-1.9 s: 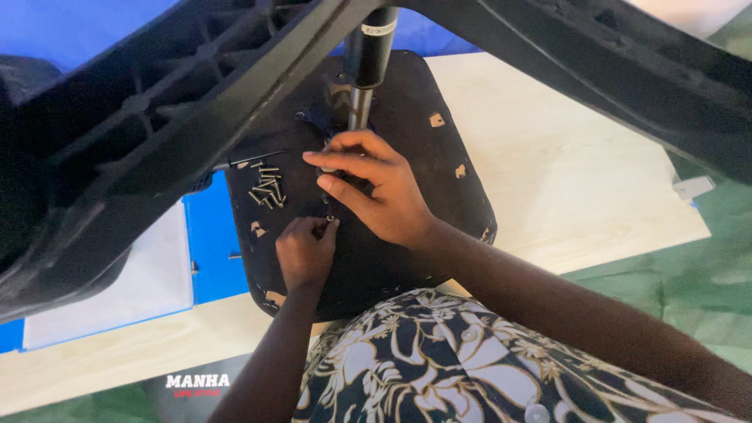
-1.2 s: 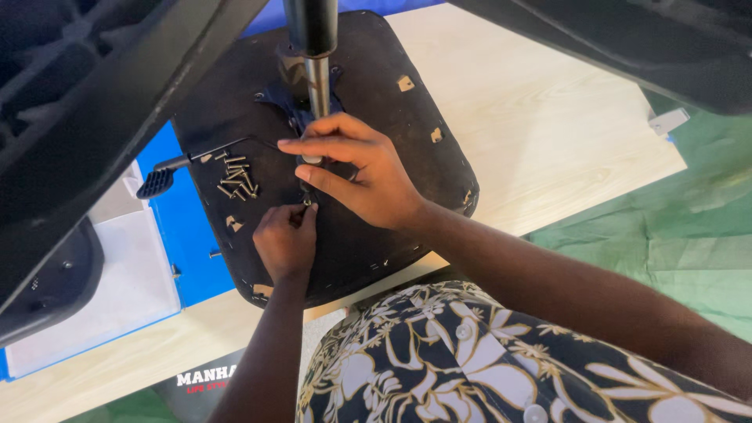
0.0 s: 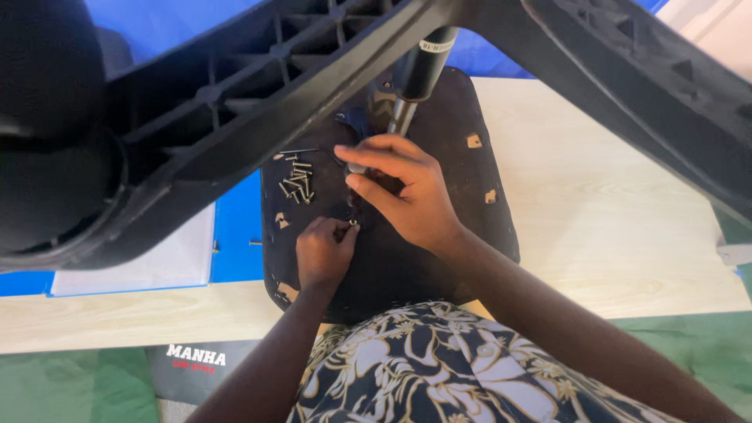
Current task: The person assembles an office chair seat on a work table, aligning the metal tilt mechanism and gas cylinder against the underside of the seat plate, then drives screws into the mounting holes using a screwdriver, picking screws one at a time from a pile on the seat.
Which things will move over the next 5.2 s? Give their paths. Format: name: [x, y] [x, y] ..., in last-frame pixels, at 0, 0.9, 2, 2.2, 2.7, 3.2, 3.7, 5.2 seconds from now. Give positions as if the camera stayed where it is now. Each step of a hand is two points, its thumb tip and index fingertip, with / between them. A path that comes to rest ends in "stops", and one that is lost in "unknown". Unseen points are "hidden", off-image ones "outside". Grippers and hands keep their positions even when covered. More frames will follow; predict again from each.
right hand: [353, 180]/[340, 154] [368, 182]/[348, 156] [359, 180]/[352, 154] [373, 174]/[353, 151] [372, 182]/[351, 154] [365, 184]/[343, 156] [360, 185]/[340, 155] [358, 181]/[341, 161]

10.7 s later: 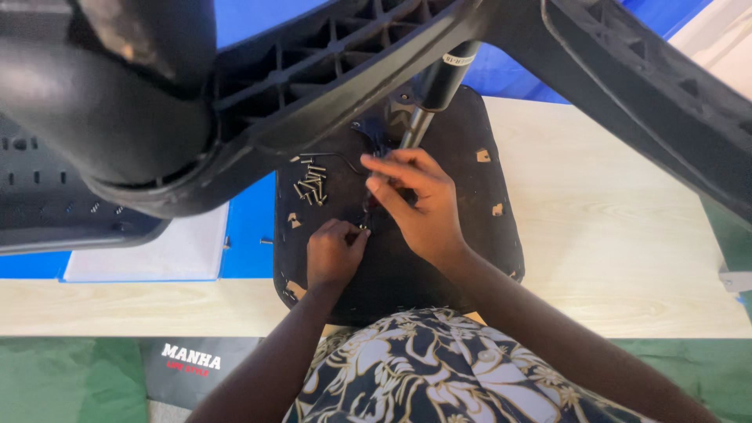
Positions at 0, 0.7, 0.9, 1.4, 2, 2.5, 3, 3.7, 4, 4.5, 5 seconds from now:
right hand: [372, 182]/[367, 159] [377, 182]/[364, 157] [366, 193]/[361, 167] [376, 182]/[363, 160] [363, 198]/[357, 168] [367, 194]/[358, 168] [380, 183]/[368, 155] [366, 185]/[357, 161] [362, 192]/[355, 167] [363, 182]/[356, 162] [370, 203]/[362, 179]

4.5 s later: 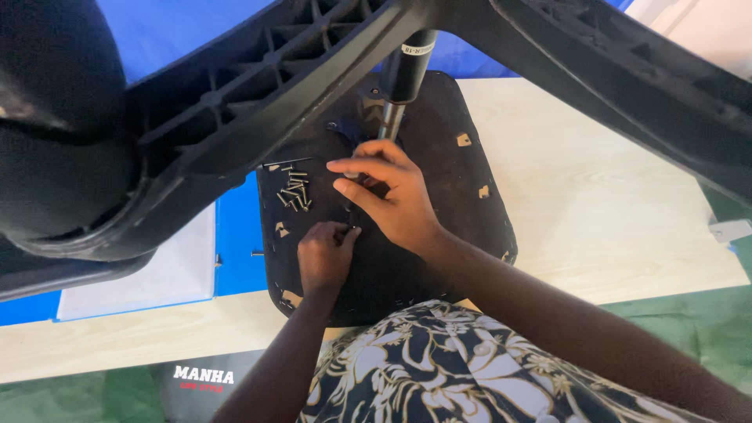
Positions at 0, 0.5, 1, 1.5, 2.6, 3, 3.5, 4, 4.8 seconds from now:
red and black screwdriver: [351, 193] [355, 203] [351, 194] [354, 199] [339, 194] [352, 203] [352, 209] [349, 208] [345, 207]
right hand: [341, 182]/[332, 163] [351, 203]/[340, 180] [357, 185]/[344, 163] [366, 198]/[349, 172] [340, 176]/[321, 154] [358, 199]/[343, 174] [357, 214]/[342, 189] [347, 208]/[334, 186] [350, 199]/[333, 181]

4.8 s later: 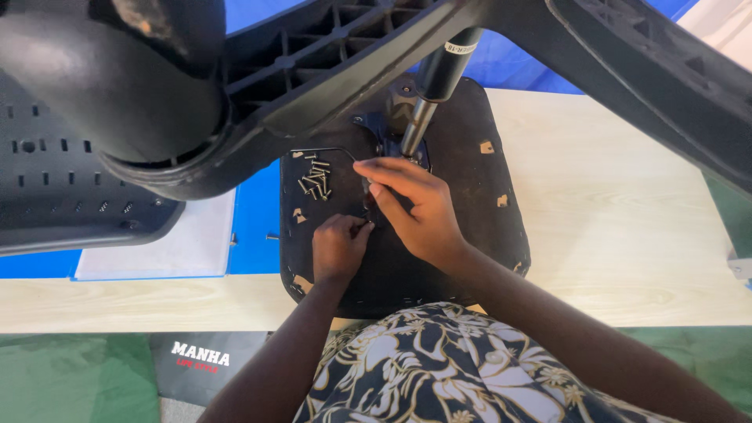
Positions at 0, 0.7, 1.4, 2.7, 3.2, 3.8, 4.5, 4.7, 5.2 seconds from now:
right hand: [375, 188]/[361, 168] [363, 173]/[352, 146] [364, 174]/[353, 148] [363, 180]/[352, 152] [358, 190]/[359, 167] [368, 201]/[369, 187] [376, 203]/[383, 187] [382, 192]/[388, 183] [380, 210]/[390, 196]

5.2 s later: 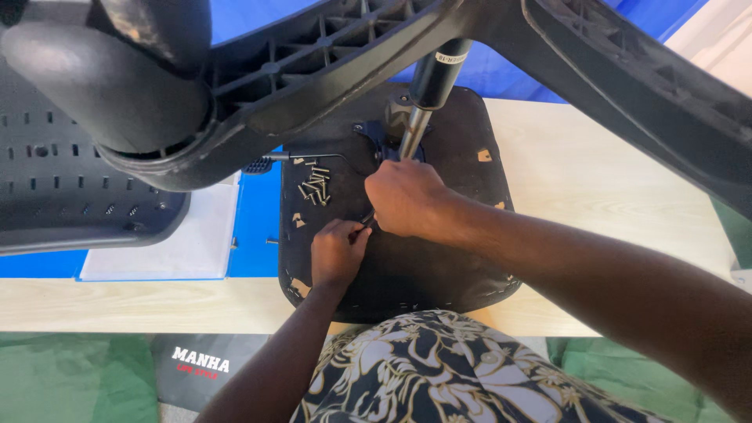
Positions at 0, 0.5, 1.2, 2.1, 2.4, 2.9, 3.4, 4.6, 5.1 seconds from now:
red and black screwdriver: [377, 208] [383, 209] [408, 219] [423, 222] [445, 220] [459, 213] [454, 212] [457, 196] [499, 190]
metal screw: hidden hidden hidden hidden [307, 200] [403, 231] [438, 236] hidden [450, 219]
left hand: [367, 231]/[359, 228] [366, 231]/[360, 229] [363, 231]/[361, 226] [311, 201]/[308, 194] [312, 198]/[309, 193] [404, 221]/[403, 221] [432, 242]/[444, 232] [449, 229]/[446, 220] [451, 224]/[446, 222]
right hand: [380, 218]/[390, 205] [383, 209]/[403, 191] [411, 222]/[420, 229] [428, 228]/[428, 232] [449, 227]/[446, 230] [454, 234]/[461, 234] [446, 238]/[454, 230] [451, 222]/[466, 214] [527, 194]/[538, 184]

